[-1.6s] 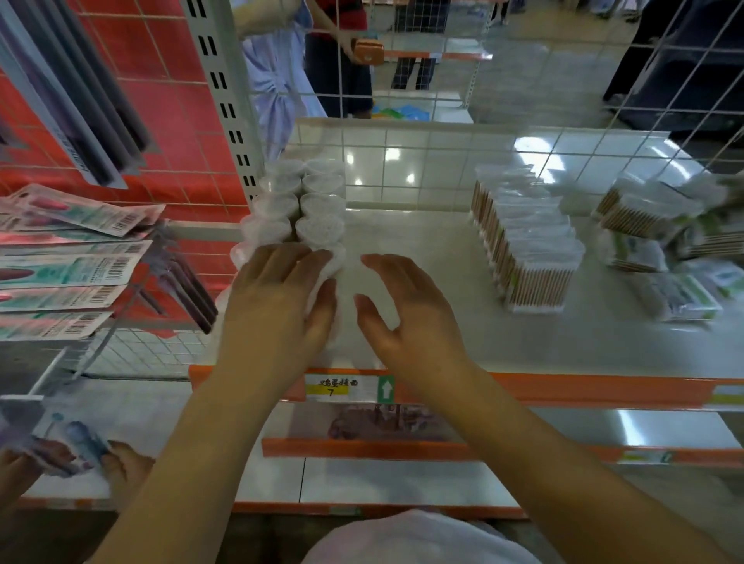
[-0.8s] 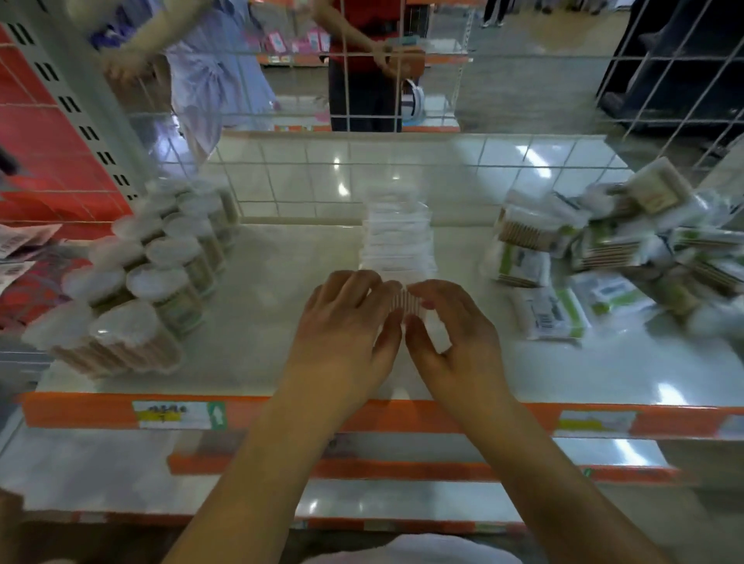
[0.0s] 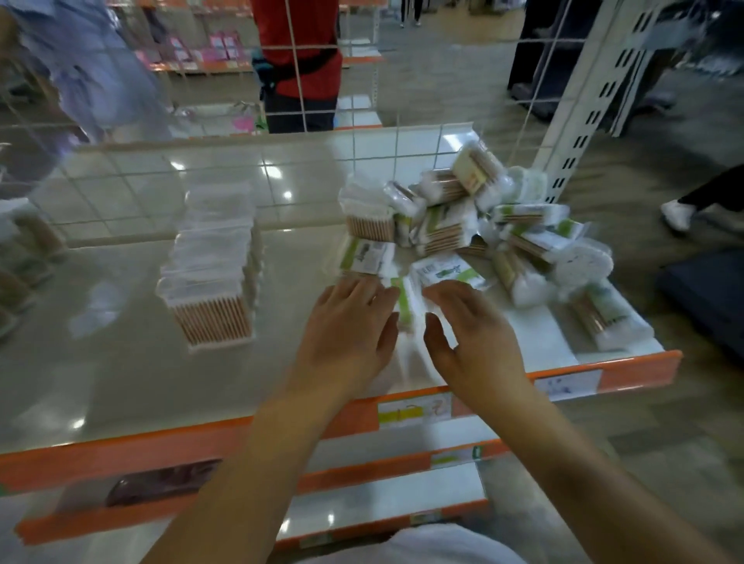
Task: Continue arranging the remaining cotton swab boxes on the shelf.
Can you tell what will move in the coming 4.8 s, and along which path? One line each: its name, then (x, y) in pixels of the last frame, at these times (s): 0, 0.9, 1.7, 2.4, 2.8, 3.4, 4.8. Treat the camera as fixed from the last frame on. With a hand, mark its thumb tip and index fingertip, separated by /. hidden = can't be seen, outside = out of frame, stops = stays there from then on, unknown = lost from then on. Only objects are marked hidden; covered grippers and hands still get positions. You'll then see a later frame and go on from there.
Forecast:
green-label cotton swab bag: (403, 302) (397, 311) (402, 322) (394, 329) (384, 312) (347, 336) (210, 328)
left hand: (390, 315)/(385, 305) (393, 309)/(379, 276) (394, 328)/(386, 296) (404, 360)/(386, 313) (384, 352)/(379, 313) (304, 373)/(318, 359) (183, 385)/(208, 372)
right hand: (432, 312)/(426, 293) (464, 308)/(457, 295) (418, 308)/(441, 269) (428, 323)/(417, 308) (390, 359)/(386, 314) (348, 354)/(349, 287) (206, 334)/(254, 302)

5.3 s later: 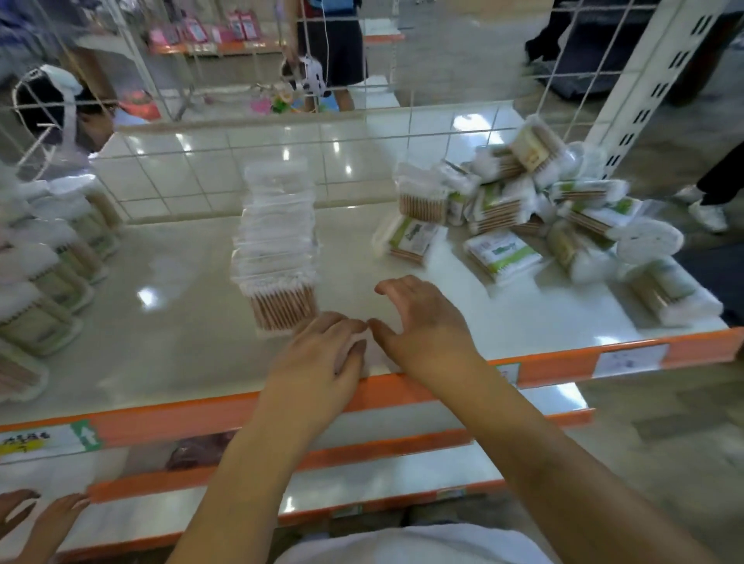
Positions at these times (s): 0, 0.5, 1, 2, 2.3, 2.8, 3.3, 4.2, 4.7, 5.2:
green-label cotton swab bag: (503, 256) (503, 256) (495, 248) (496, 305) (493, 310) (495, 265) (508, 263) (503, 250) (540, 261) (523, 284)
left hand: (365, 341)/(366, 334) (460, 337)/(455, 331) (471, 268)/(477, 260) (484, 293)/(480, 254) (483, 296)/(500, 268) (475, 283)/(449, 243) (505, 298)/(467, 222) (497, 284)/(481, 221) (504, 288)/(490, 236) (514, 295)/(474, 238)
right hand: (368, 309)/(373, 275) (485, 302)/(487, 282) (486, 256)/(508, 233) (501, 329)/(484, 252) (498, 336)/(467, 256) (521, 270)/(546, 216) (531, 260)/(540, 237) (504, 283)/(486, 258) (520, 271)/(530, 254) (524, 268)/(506, 276)

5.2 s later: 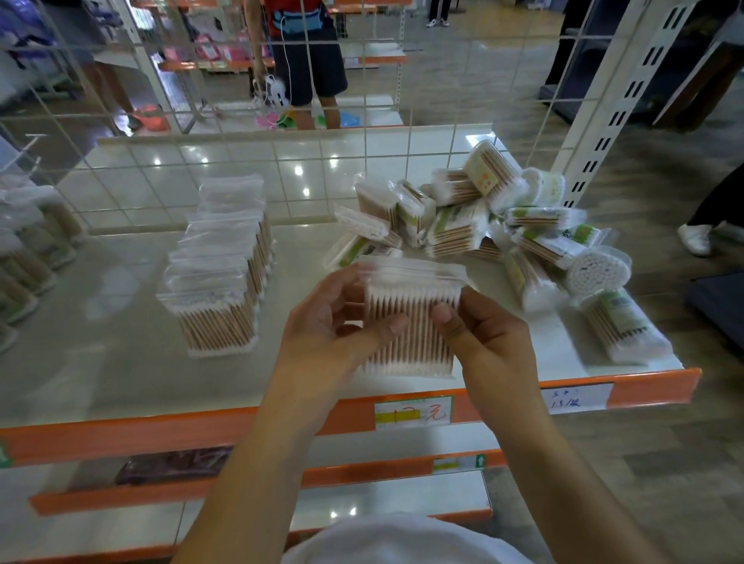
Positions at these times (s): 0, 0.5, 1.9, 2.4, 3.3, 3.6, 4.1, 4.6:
green-label cotton swab bag: (410, 320) (272, 332) (199, 337) (187, 340) stops
green-label cotton swab bag: (365, 226) (365, 226) (365, 226) (365, 226) (365, 226) (368, 220) (403, 310) (397, 343)
left hand: (418, 328)/(386, 267) (273, 347)/(260, 302) (190, 343)/(168, 302) (218, 291)/(199, 251) (368, 280)/(375, 255) (368, 299)/(376, 264) (357, 307)/(357, 291) (362, 347)/(366, 316)
right hand: (433, 300)/(418, 307) (388, 334)/(387, 287) (410, 362)/(375, 323) (398, 350)/(368, 324) (373, 242)/(381, 221) (370, 234)/(383, 227) (416, 285)/(422, 297) (428, 321)/(425, 332)

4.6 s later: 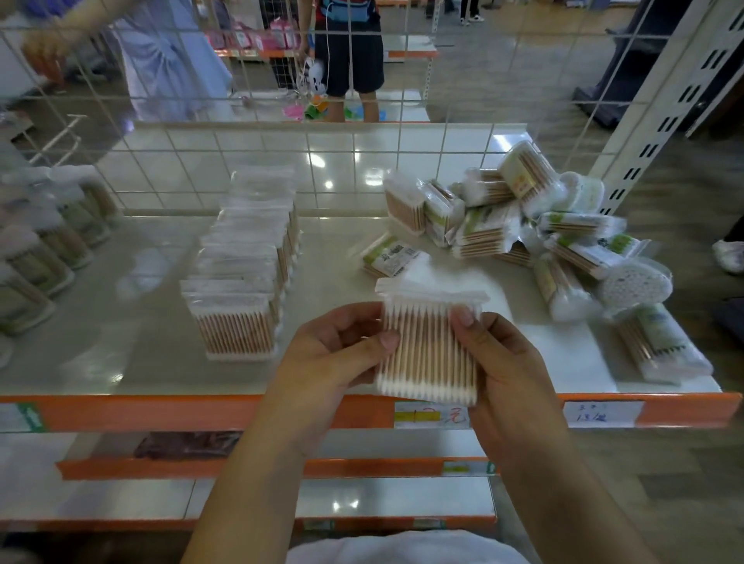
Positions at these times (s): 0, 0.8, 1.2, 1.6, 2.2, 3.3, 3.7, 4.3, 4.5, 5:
green-label cotton swab bag: (428, 343) (390, 326) (239, 331) (230, 334) (228, 342) stops
green-label cotton swab bag: (392, 256) (392, 256) (392, 256) (392, 256) (392, 256) (392, 256) (382, 249) (406, 262) (415, 275) (412, 284)
left hand: (393, 345)/(397, 313) (381, 353)/(359, 266) (223, 340)/(199, 281) (210, 349)/(206, 309) (207, 354)/(211, 311) (373, 251)/(376, 223) (366, 261)/(364, 234) (401, 279)/(391, 237) (404, 295)/(375, 241) (422, 339)/(401, 270)
right hand: (464, 323)/(459, 334) (420, 336)/(423, 312) (376, 342)/(370, 299) (387, 355)/(370, 322) (386, 359)/(372, 329) (409, 257)/(403, 236) (394, 248)/(410, 241) (411, 276)/(434, 241) (420, 301)/(441, 252) (432, 313)/(442, 256)

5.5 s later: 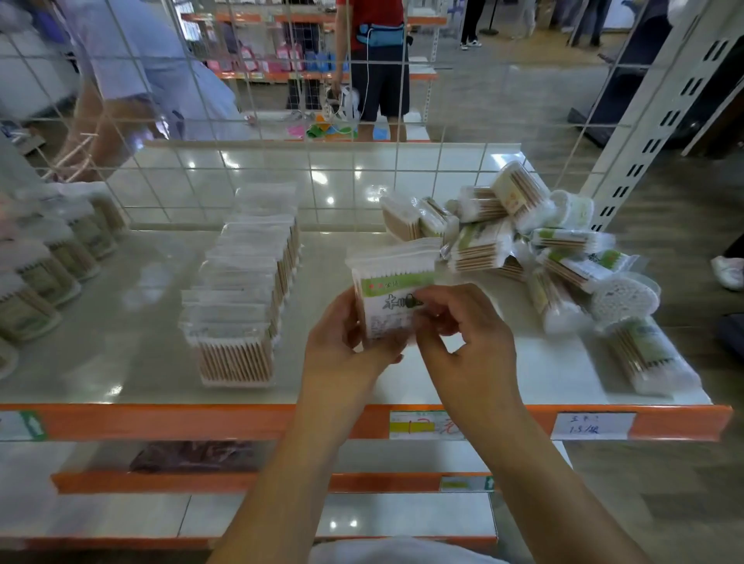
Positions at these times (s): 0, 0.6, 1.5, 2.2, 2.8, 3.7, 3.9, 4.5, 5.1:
green-label cotton swab bag: (395, 293) (428, 294) (326, 213) (336, 216) stops
green-label cotton swab bag: (437, 220) (437, 220) (437, 220) (437, 220) (437, 220) (437, 220) (437, 220) (434, 215) (416, 279)
left hand: (413, 334)/(395, 287) (435, 341)/(445, 312) (242, 198)/(244, 190) (257, 219)/(262, 208) (279, 205)/(279, 178) (405, 281)/(408, 255) (399, 279)/(414, 271) (382, 282)/(387, 271) (405, 278)/(396, 262)
right hand: (418, 316)/(414, 292) (422, 294)/(438, 273) (331, 189)/(341, 191) (349, 198)/(365, 183) (353, 216)/(364, 197) (412, 270)/(409, 246) (411, 259)/(405, 242) (411, 245)/(414, 235) (433, 255)/(430, 262)

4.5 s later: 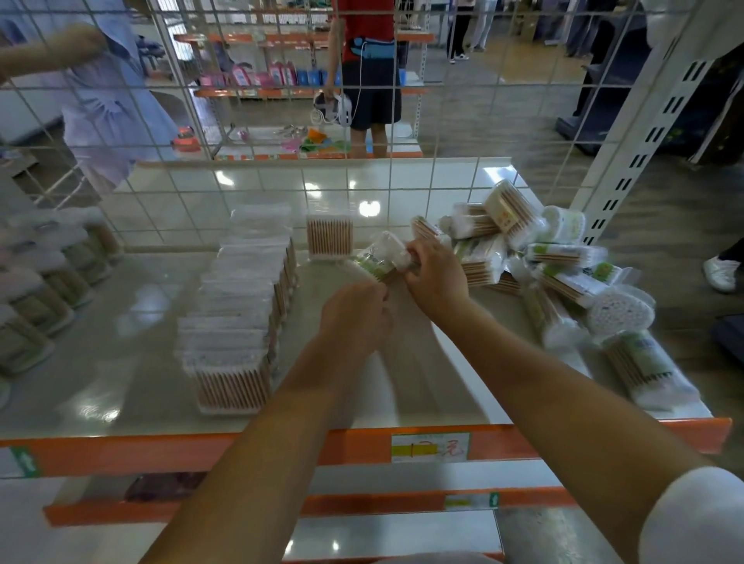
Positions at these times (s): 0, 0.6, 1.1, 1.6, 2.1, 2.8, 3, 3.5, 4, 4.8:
green-label cotton swab bag: (428, 233) (412, 298) (422, 324) (407, 314) (433, 324) (401, 292) (390, 271) (371, 244) (339, 234) (329, 241)
green-label cotton swab bag: (369, 267) (369, 267) (369, 267) (369, 267) (369, 267) (369, 267) (344, 269) (360, 283) (370, 288) (371, 300)
left hand: (379, 301)/(383, 289) (402, 298)/(392, 282) (404, 348)/(405, 306) (404, 336)/(390, 306) (435, 349)/(438, 329) (362, 295)/(366, 287) (348, 288)/(355, 284) (360, 291)/(356, 272) (372, 325)/(376, 300) (372, 328)/(379, 308)
right hand: (406, 263)/(409, 252) (428, 275)/(426, 281) (458, 300)/(437, 301) (448, 310)/(446, 297) (433, 318)/(441, 294) (404, 277)/(412, 274) (394, 258)/(400, 248) (376, 225)/(380, 213) (342, 222)/(356, 210) (333, 229)/(348, 223)

